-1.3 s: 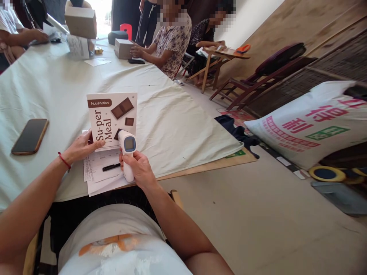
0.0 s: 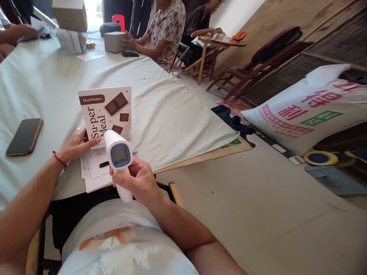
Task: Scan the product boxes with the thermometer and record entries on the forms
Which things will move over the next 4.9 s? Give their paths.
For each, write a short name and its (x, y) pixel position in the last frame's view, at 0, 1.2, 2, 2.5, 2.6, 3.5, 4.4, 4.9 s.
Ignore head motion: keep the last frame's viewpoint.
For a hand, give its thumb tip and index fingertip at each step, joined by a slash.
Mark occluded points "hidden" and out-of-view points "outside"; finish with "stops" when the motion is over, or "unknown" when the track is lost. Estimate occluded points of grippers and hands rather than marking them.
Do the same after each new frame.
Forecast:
white and brown Super Meal box: (107, 116) (108, 121) (93, 108) (74, 105) stops
white and blue infrared thermometer: (120, 162) (156, 143) stops
black pen: (106, 164) (116, 162) (120, 174) (122, 176) (122, 176) (107, 127) (105, 135) (106, 134)
left hand: (102, 138)/(99, 132) (102, 142)/(97, 133) (94, 134)/(85, 123) (76, 127)/(68, 118) (76, 132)/(65, 126) (99, 162)/(92, 139) (92, 155)/(90, 139) (92, 155)/(89, 138)
right hand: (108, 177)/(113, 169) (129, 155)/(128, 156) (106, 167)/(101, 167) (106, 169)/(102, 168) (107, 169)/(101, 168) (91, 136)/(92, 135) (92, 145)/(93, 146) (92, 144)/(93, 144)

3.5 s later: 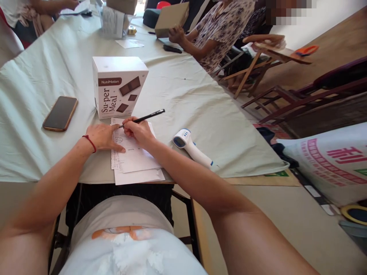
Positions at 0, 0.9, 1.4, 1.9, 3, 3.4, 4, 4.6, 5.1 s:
black pen: (143, 118) (137, 126) (139, 125) (139, 125) (140, 125) (140, 125) (141, 125) (150, 123) (142, 155)
left hand: (125, 152)/(120, 127) (118, 143)/(117, 127) stops
right hand: (123, 123)/(124, 123) (121, 133)/(122, 134) (122, 132)/(122, 133) (122, 133)/(123, 133) (124, 132)/(124, 132) (123, 132)/(124, 133) (124, 131)/(125, 132) (130, 126)/(128, 126) (155, 153)/(147, 148)

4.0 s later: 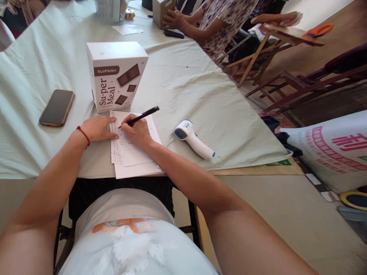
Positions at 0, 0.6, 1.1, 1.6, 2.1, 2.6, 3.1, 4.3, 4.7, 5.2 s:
white and brown Super Meal box: (116, 79) (116, 79) (116, 79) (115, 75) (154, 63) (154, 97) (151, 101) (151, 100) (150, 99) (148, 98)
white and blue infrared thermometer: (193, 140) (193, 140) (193, 140) (193, 140) (193, 140) (193, 140) (198, 119) (163, 140) (162, 140) (173, 153)
black pen: (140, 118) (150, 115) (142, 149) (143, 151) (143, 147) stops
left hand: (117, 137)/(115, 118) (117, 138)/(114, 118) (115, 137)/(112, 119) (108, 107)/(96, 88) (131, 107)/(121, 100) (137, 120)/(127, 112) (136, 125)/(125, 117) (136, 125)/(127, 118) (136, 125)/(127, 117) (135, 123)/(127, 114)
right hand: (123, 125)/(124, 126) (129, 119)/(127, 120) (156, 147)/(147, 141) (142, 149)/(138, 147) (141, 146)/(135, 145) (153, 146)/(145, 143) (188, 130)/(191, 124) (156, 140)/(152, 144) (154, 140)/(150, 143) (161, 161)/(155, 159)

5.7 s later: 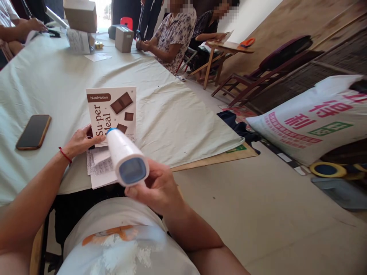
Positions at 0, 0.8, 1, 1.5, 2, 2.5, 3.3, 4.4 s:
white and brown Super Meal box: (112, 115) (113, 119) (102, 110) (75, 104) (78, 105) (75, 102) (72, 103) (72, 103)
white and blue infrared thermometer: (127, 159) (147, 142) (147, 142) (147, 142) (147, 142) (147, 142) (145, 136) (160, 135)
black pen: (113, 158) (113, 158) (113, 158) (100, 151) (103, 150) (105, 152) (146, 138) (128, 131)
stack of paper forms: (104, 166) (104, 166) (104, 166) (104, 166) (104, 166) (104, 166) (113, 156) (122, 154)
left hand: (106, 139)/(103, 130) (106, 139)/(100, 128) (100, 133)/(96, 125) (79, 123)/(67, 115) (78, 129)/(76, 126) (75, 126)/(60, 114) (105, 157)/(94, 132) (108, 165)/(108, 157)
right hand: (119, 186)/(119, 166) (139, 136)/(137, 122) (130, 136)/(133, 119) (117, 150)/(112, 148) (120, 149)/(117, 149) (122, 150)/(119, 150) (142, 140)/(143, 133) (125, 131)/(122, 129)

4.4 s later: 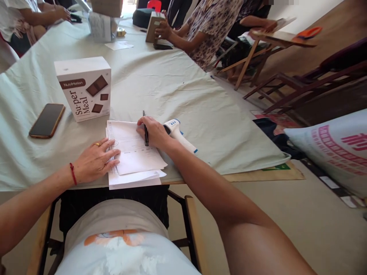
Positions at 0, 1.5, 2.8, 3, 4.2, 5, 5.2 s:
white and blue infrared thermometer: (180, 137) (156, 106) (151, 137) stops
black pen: (145, 129) (161, 122) (131, 132) stops
left hand: (117, 162)/(118, 153) (122, 168)/(127, 155) (124, 172)/(116, 148) stops
right hand: (139, 128)/(136, 125) (151, 117)/(160, 110) (119, 137)/(121, 139) stops

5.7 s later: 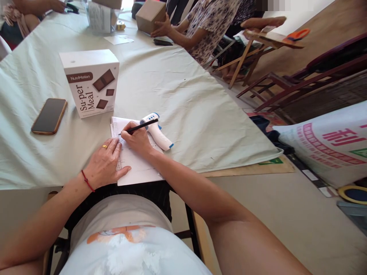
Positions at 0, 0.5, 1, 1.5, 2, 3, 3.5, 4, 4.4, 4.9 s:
white and brown Super Meal box: (91, 84) (91, 84) (91, 84) (91, 84) (91, 84) (91, 84) (88, 82) (127, 97) (127, 106) (125, 105)
white and blue infrared thermometer: (157, 132) (157, 132) (157, 132) (157, 132) (157, 132) (157, 132) (157, 132) (157, 132) (155, 129) (170, 129)
black pen: (139, 127) (139, 127) (139, 127) (141, 126) (141, 126) (140, 153) (143, 154) stops
left hand: (129, 167)/(121, 145) (128, 166)/(120, 144) (129, 167)/(120, 144) (128, 167)/(120, 144) (129, 167)/(120, 144) (110, 160)/(105, 142) (96, 106)/(81, 95) (115, 129)/(112, 117) (118, 134)/(118, 121) (118, 134)/(116, 119)
right hand: (123, 133)/(126, 134) (123, 133)/(126, 134) (123, 133)/(126, 134) (124, 132)/(127, 133) (124, 133)/(127, 134) (144, 153)/(136, 147) (137, 156)/(136, 151) (137, 156)/(134, 150) (151, 135)/(153, 128) (159, 136)/(153, 135)

